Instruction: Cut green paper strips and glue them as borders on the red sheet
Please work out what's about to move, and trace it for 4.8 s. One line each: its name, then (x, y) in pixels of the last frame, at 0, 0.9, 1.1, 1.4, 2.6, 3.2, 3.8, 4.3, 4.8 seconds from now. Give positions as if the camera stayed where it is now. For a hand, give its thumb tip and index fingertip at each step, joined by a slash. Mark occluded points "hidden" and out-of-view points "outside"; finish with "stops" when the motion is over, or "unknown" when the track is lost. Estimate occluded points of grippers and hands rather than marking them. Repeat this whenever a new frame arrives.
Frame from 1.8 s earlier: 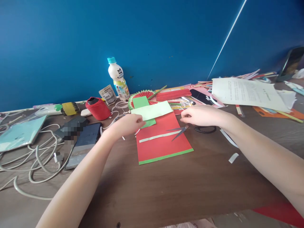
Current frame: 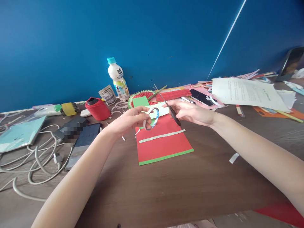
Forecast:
black-handled scissors: (170, 108) (168, 111) (168, 112) (168, 111) (175, 122) stops
roll of white tape: (151, 118) (156, 122) (156, 122) (153, 122) (144, 122) stops
left hand: (152, 115)/(152, 115) (154, 126)/(161, 123) (156, 127)/(161, 124) (156, 127)/(157, 122) (149, 119)/(147, 120) (149, 122)/(150, 122) (147, 123)/(150, 122) stops
right hand: (176, 116)/(163, 108) (164, 123)/(164, 118) (165, 122)/(166, 120) (165, 122)/(167, 118) (181, 129)/(178, 132) (181, 131)/(176, 133) stops

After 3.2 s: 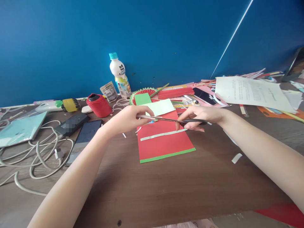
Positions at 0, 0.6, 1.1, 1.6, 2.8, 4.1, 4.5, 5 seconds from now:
black-handled scissors: (177, 121) (176, 122) (176, 122) (176, 122) (177, 121) (179, 118) (174, 117) (168, 115)
roll of white tape: (147, 120) (147, 121) (147, 121) (147, 121) (146, 121) (137, 120) (143, 120) (146, 120)
left hand: (151, 119)/(152, 119) (150, 120)/(152, 120) (151, 120)/(152, 121) (150, 121)/(152, 120) (151, 120)/(153, 120) (144, 116)/(142, 116) (149, 115)/(147, 115) (152, 109)/(149, 112)
right hand: (184, 130)/(178, 131) (185, 129)/(178, 132) (184, 130)/(177, 132) (183, 130)/(178, 132) (184, 129)/(179, 132) (183, 126)/(181, 128) (178, 125)/(174, 126) (170, 124)/(165, 123)

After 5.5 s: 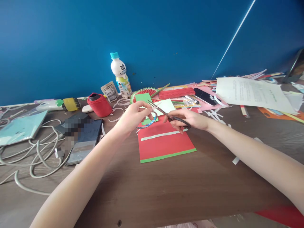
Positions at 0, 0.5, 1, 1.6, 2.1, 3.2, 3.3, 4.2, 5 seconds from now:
black-handled scissors: (168, 115) (166, 117) (164, 119) (164, 119) (164, 119) (161, 132) (161, 132) (175, 122) (181, 117)
roll of white tape: (147, 120) (147, 121) (147, 123) (147, 122) (146, 122) (137, 116) (137, 116) (138, 117) (143, 119)
left hand: (153, 109)/(151, 112) (153, 110)/(151, 113) (153, 111)/(152, 114) (154, 111)/(152, 113) (153, 113)/(151, 114) (148, 119)/(145, 111) (148, 117)/(144, 109) (146, 115)/(143, 108) (155, 120)/(152, 113)
right hand: (170, 124)/(165, 124) (166, 125)/(162, 124) (165, 126)/(159, 124) (164, 125)/(163, 127) (164, 125)/(162, 126) (166, 139)/(160, 137) (166, 140)/(160, 138) (186, 124)/(178, 119) (158, 129)/(160, 130)

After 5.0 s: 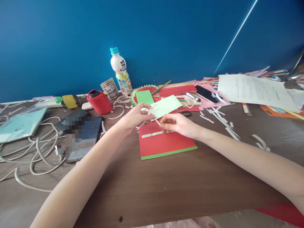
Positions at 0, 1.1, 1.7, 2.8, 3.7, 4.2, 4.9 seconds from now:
black-handled scissors: (183, 115) (183, 115) (183, 115) (183, 115) (183, 115) (183, 115) (177, 120)
wide pale green paper: (165, 106) (160, 109) (160, 109) (160, 109) (160, 109) (158, 109) (157, 110)
roll of white tape: (144, 117) (138, 123) (139, 123) (139, 123) (139, 123) (138, 123) (130, 120)
left hand: (156, 117)/(152, 110) (143, 135)/(146, 120) (143, 136)/(147, 121) (144, 139)/(147, 122) (143, 138)/(147, 122) (144, 135)/(147, 120) (142, 118)/(143, 111)
right hand: (160, 126)/(161, 128) (146, 138)/(151, 138) (145, 138)/(150, 137) (146, 138)/(151, 137) (147, 138)/(156, 136) (158, 131)/(168, 131) (190, 125)/(181, 116)

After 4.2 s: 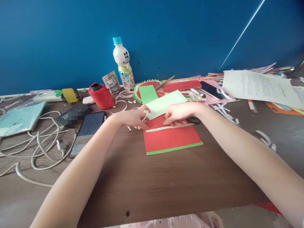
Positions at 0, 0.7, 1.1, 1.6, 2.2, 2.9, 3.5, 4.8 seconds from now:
black-handled scissors: (189, 120) (183, 115) (183, 113) (186, 101) (185, 98) (174, 102) (174, 101) (172, 92)
roll of white tape: (143, 118) (135, 114) (136, 112) (138, 105) (138, 102) (144, 102) (145, 103) (138, 105)
left hand: (149, 129)/(151, 115) (148, 112)/(149, 105) (147, 109)/(148, 99) (147, 104)/(147, 94) (146, 100)/(145, 88) (152, 102)/(153, 89) (153, 102)/(154, 89) (144, 115)/(141, 93)
right hand: (164, 126)/(174, 126) (196, 120)/(187, 111) (197, 117)/(190, 113) (190, 108)/(195, 109) (185, 105)/(188, 109) (178, 110)/(181, 112) (175, 108)/(183, 110) (172, 98)/(174, 102)

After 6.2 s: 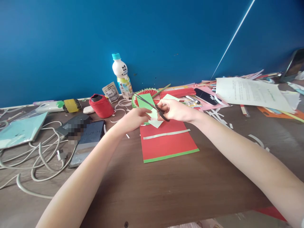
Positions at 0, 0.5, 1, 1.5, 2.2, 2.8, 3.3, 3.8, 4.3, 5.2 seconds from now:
black-handled scissors: (156, 108) (159, 99) (159, 104) (158, 111) stops
roll of white tape: (143, 118) (137, 123) (133, 122) stops
left hand: (149, 119)/(153, 116) (154, 112)/(150, 115) (146, 106)/(144, 109) (144, 104)/(144, 108) (145, 104)/(144, 107) (145, 104)/(144, 106) (143, 103)/(144, 106) (141, 103)/(143, 105) (145, 103)/(145, 107) (144, 104)/(144, 108)
right hand: (159, 121)/(160, 112) (157, 116)/(160, 106) (158, 116)/(160, 112) (159, 120)/(163, 120) (159, 121)/(164, 119) (159, 121)/(165, 118) stops

